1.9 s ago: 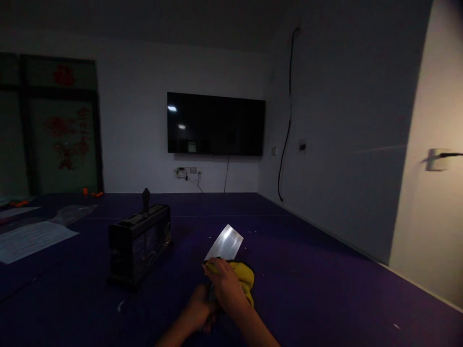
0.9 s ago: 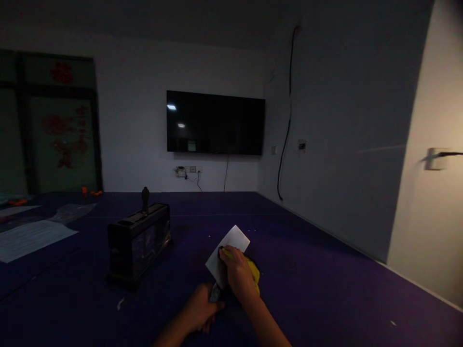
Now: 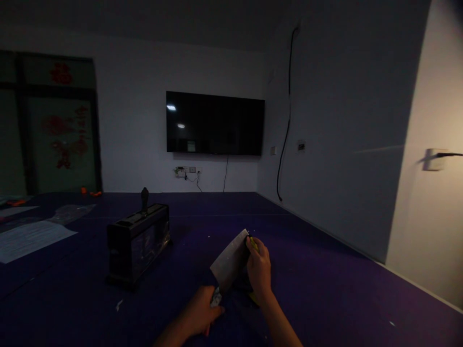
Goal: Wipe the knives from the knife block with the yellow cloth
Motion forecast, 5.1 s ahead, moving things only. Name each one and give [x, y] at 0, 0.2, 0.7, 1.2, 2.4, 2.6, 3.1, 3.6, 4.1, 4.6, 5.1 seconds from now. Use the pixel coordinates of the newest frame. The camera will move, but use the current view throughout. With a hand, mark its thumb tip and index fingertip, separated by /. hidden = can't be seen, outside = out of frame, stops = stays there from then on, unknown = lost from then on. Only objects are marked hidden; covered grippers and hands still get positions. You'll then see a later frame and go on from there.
steel cleaver with gray handle: [226, 269] [224, 266] [217, 253] [210, 254] [214, 259] [218, 261] [224, 266] [231, 272] [228, 269] [223, 253] [216, 253]
yellow cloth: [252, 274] [250, 267] [248, 276] [243, 279] [254, 279] [259, 277] [252, 276] [254, 281] [262, 273] [246, 280] [246, 282]
left hand: [222, 310]/[219, 307] [219, 308]/[218, 302] [222, 297]/[218, 298] [219, 291]/[216, 304] [221, 295]/[215, 295] [223, 300]/[217, 298] [222, 308]/[218, 304] [223, 314]/[222, 311] [223, 312]/[221, 308] [224, 302]/[222, 309] [221, 297]/[219, 307]
right hand: [253, 252]/[245, 239] [247, 256]/[236, 243] [222, 270]/[210, 259] [210, 277]/[200, 274] [231, 264]/[218, 256] [239, 260]/[227, 249] [253, 253]/[245, 241] [258, 249]/[250, 236] [243, 257]/[232, 243] [217, 271]/[204, 261] [213, 275]/[200, 270]

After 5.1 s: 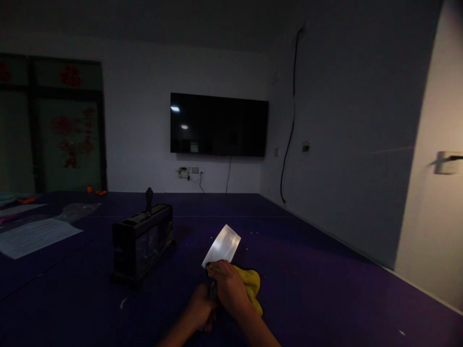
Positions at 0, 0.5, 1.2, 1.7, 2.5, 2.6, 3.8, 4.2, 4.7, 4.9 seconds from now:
steel cleaver with gray handle: [219, 254] [211, 256] [203, 246] [213, 256] [220, 260] [220, 260] [213, 260] [215, 262] [206, 260] [205, 259]
yellow cloth: [249, 284] [252, 284] [261, 287] [257, 286] [246, 294] [246, 294] [257, 282] [261, 284] [254, 286] [253, 286]
left hand: [223, 299]/[221, 309] [222, 290]/[218, 298] [208, 273]/[207, 285] [202, 276]/[198, 274] [219, 281]/[216, 289] [219, 281]/[217, 292] [215, 279]/[209, 295] [216, 283]/[210, 296] [210, 277]/[205, 294] [209, 277]/[203, 294]
right hand: [216, 277]/[203, 271] [222, 277]/[209, 277] [236, 265]/[226, 258] [233, 256]/[226, 264] [232, 257]/[233, 267] [231, 258]/[231, 267] [233, 264]/[221, 252] [234, 264]/[222, 257] [225, 274]/[210, 269] [224, 276]/[209, 272]

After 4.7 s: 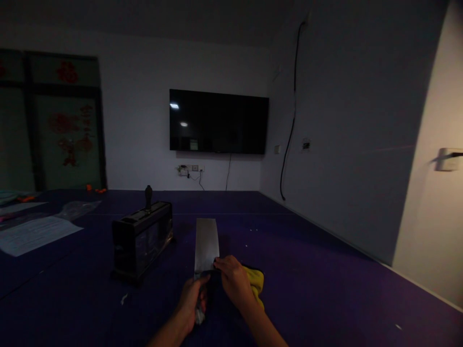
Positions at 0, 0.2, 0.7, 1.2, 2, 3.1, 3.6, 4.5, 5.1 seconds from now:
steel cleaver with gray handle: [206, 256] [204, 256] [209, 256] [212, 257] [212, 257] [230, 271] [227, 269] [214, 259] [208, 255]
yellow cloth: [254, 282] [253, 282] [257, 283] [259, 283] [258, 283] [279, 285] [273, 280] [258, 278] [253, 278]
left hand: [210, 274]/[205, 289] [209, 273]/[203, 290] [212, 276]/[206, 292] [215, 280]/[208, 294] [213, 279]/[207, 293] [220, 299]/[217, 299] [219, 293]/[214, 294] [214, 282]/[209, 293] [208, 279]/[205, 289]
right hand: [225, 270]/[210, 266] [224, 273]/[209, 268] [226, 268]/[214, 263] [230, 264]/[220, 258] [225, 266]/[217, 265] [258, 247]/[254, 241] [252, 252]/[243, 241] [230, 265]/[215, 256] [223, 274]/[209, 275]

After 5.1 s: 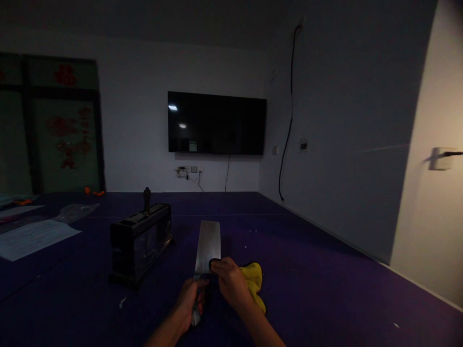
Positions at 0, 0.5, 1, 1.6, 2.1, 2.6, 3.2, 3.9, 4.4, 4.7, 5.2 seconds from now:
steel cleaver with gray handle: [207, 256] [208, 257] [208, 257] [220, 265] [224, 271] [226, 272] [220, 268] [209, 257] [213, 260] [215, 262] [226, 273]
yellow cloth: [252, 280] [250, 280] [252, 281] [263, 281] [269, 280] [270, 281] [263, 280] [250, 279] [249, 279] [254, 280] [268, 280]
right hand: [222, 275]/[208, 277] [218, 278]/[208, 282] [220, 274]/[210, 276] [236, 260]/[223, 252] [248, 255]/[238, 240] [249, 254]/[238, 240] [236, 259]/[224, 248] [217, 277]/[207, 279] [217, 277]/[208, 283] [225, 266]/[213, 262] [244, 254]/[234, 243]

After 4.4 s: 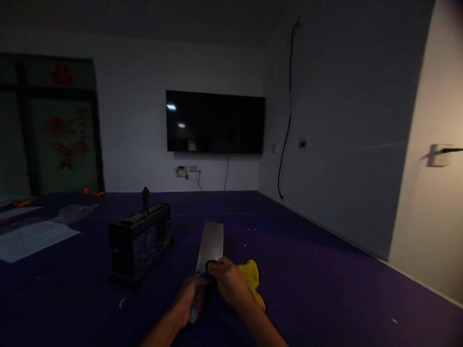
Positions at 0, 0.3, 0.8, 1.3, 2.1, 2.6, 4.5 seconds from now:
steel cleaver with gray handle: [213, 259] [215, 261] [225, 272] [228, 274] [220, 267] [231, 277] [219, 253]
yellow cloth: [249, 278] [254, 278] [268, 278] [271, 279] [261, 280] [276, 279] [251, 278]
right hand: [217, 276]/[208, 282] [225, 265]/[212, 260] [244, 252]/[233, 242] [248, 253]/[237, 240] [231, 260]/[219, 254] [251, 252]/[240, 240] [217, 273]/[209, 278]

